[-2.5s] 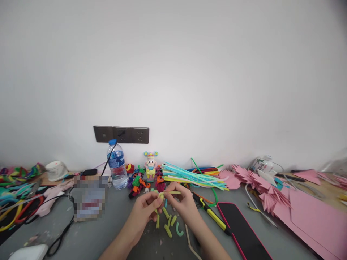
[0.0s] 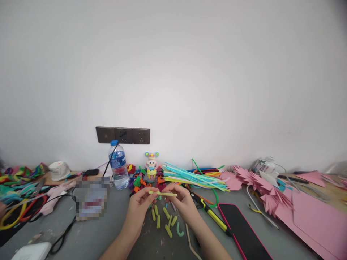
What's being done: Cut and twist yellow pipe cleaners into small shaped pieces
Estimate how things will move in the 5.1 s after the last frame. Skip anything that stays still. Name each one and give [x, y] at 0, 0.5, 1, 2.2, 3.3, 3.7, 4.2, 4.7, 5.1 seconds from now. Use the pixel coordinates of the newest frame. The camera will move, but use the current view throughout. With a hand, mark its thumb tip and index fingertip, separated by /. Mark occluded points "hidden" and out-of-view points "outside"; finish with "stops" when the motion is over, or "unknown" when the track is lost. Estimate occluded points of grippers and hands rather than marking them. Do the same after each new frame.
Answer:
long yellow pipe cleaner: [163, 194] [163, 197] [164, 199] [165, 199] [164, 204] [165, 199] [162, 197] stops
left hand: [157, 192]/[158, 190] [159, 195]/[160, 186] [161, 197]/[164, 191] [166, 204]/[164, 201] [168, 211]/[159, 211] [167, 207]/[162, 205] [161, 202]/[161, 206] [162, 201]/[162, 197] [160, 200]/[160, 199]
right hand: [166, 192]/[163, 194] [168, 191]/[166, 196] [168, 194]/[168, 197] [164, 197]/[167, 196] [166, 201]/[168, 201] [164, 197]/[167, 196] [162, 196]/[165, 196] [164, 193]/[168, 194] [164, 192]/[166, 196]

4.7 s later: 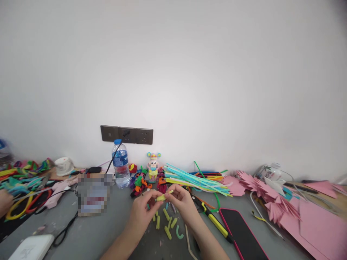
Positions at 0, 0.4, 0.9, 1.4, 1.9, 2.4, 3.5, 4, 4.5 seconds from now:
long yellow pipe cleaner: [163, 197] [164, 197] [165, 196] [165, 199] [166, 198] [164, 195] [165, 207] [163, 195] [161, 195]
left hand: [163, 202]/[162, 198] [161, 200]/[161, 199] [162, 199]/[161, 200] [160, 201]/[162, 199] [157, 200]/[162, 199] [162, 197]/[161, 204] [167, 207]/[169, 209] [163, 198]/[164, 202] [160, 195]/[159, 196]
right hand: [165, 194]/[169, 196] [165, 193]/[167, 197] [165, 193]/[167, 197] [163, 197]/[168, 202] [164, 197]/[166, 198] [167, 192]/[167, 195] [165, 202]/[163, 203] [161, 203]/[164, 200] [162, 197]/[162, 199]

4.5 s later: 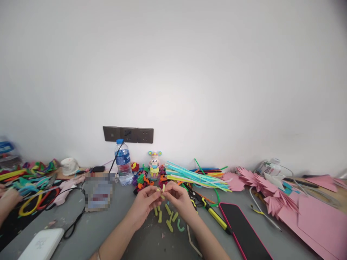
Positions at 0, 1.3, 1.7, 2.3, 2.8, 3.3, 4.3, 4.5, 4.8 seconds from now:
long yellow pipe cleaner: [162, 191] [166, 193] [171, 197] [175, 195] [175, 193] [178, 193] [177, 187] stops
left hand: [161, 190]/[160, 192] [166, 199]/[163, 200] [169, 205]/[167, 204] [166, 197]/[164, 191] [168, 208]/[167, 209] [169, 207]/[158, 210] [160, 190]/[157, 194] [162, 194]/[157, 197] [159, 190]/[152, 194]
right hand: [163, 192]/[163, 194] [168, 185]/[168, 190] [170, 183]/[170, 188] [179, 177]/[180, 183] [181, 177]/[181, 182] [185, 175]/[184, 178] [197, 171]/[196, 173] stops

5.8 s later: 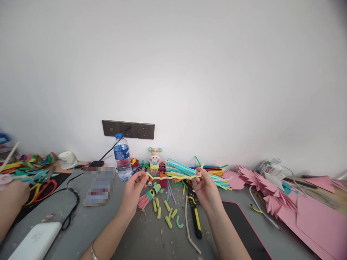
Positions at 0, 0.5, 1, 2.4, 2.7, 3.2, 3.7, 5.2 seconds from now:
long yellow pipe cleaner: [173, 178] [185, 184] [181, 222] [163, 227] [154, 224] [165, 224] [155, 189] [173, 199]
left hand: [147, 176]/[147, 176] [156, 191]/[161, 193] [156, 188]/[158, 191] [163, 191]/[161, 198] [158, 186]/[154, 196] [153, 179]/[150, 188] [140, 170]/[137, 173] [168, 213]/[165, 217]
right hand: [201, 168]/[200, 170] [215, 167]/[218, 170] [181, 180]/[182, 187] [157, 196]/[161, 200] [155, 200]/[152, 203] [161, 192]/[165, 208] [162, 195]/[171, 211] [178, 179]/[177, 199]

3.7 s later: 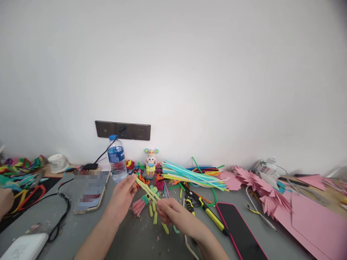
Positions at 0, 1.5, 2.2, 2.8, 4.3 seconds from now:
long yellow pipe cleaner: [151, 194] [169, 203] [163, 215] [164, 196] [163, 192]
black and yellow wire-cutting pliers: [196, 203] [196, 203] [196, 203] [196, 203] [193, 213]
left hand: [135, 173]/[132, 177] [164, 220]/[160, 224] [166, 216]/[165, 227] [161, 198]/[154, 215] [156, 197]/[160, 201]
right hand: [158, 200]/[167, 217] [174, 182]/[173, 203] [165, 192]/[165, 217] [168, 190]/[164, 197] [189, 217]/[201, 201]

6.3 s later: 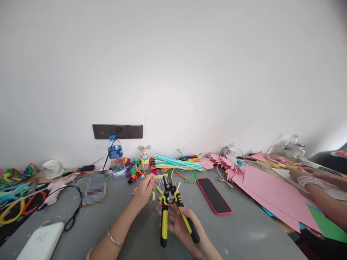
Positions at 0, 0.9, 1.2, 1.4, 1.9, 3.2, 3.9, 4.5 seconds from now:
long yellow pipe cleaner: [160, 176] [163, 182] [157, 171] [155, 171] [157, 171] [162, 162] [160, 168] [159, 173]
black and yellow wire-cutting pliers: [172, 206] [192, 210] [202, 205] [188, 195] [192, 191] stops
left hand: [156, 177]/[155, 184] [156, 181]/[158, 188] [153, 175]/[153, 181] [153, 174]/[153, 179] [155, 173]/[156, 175] [156, 175]/[154, 184] [156, 175]/[154, 178] [155, 175]/[154, 178]
right hand: [180, 207]/[169, 206] [187, 203]/[182, 190] [192, 198]/[193, 184] [186, 199]/[191, 184] [155, 168]/[155, 175] [169, 162]/[165, 162] [158, 169]/[158, 175] [159, 171]/[160, 176]

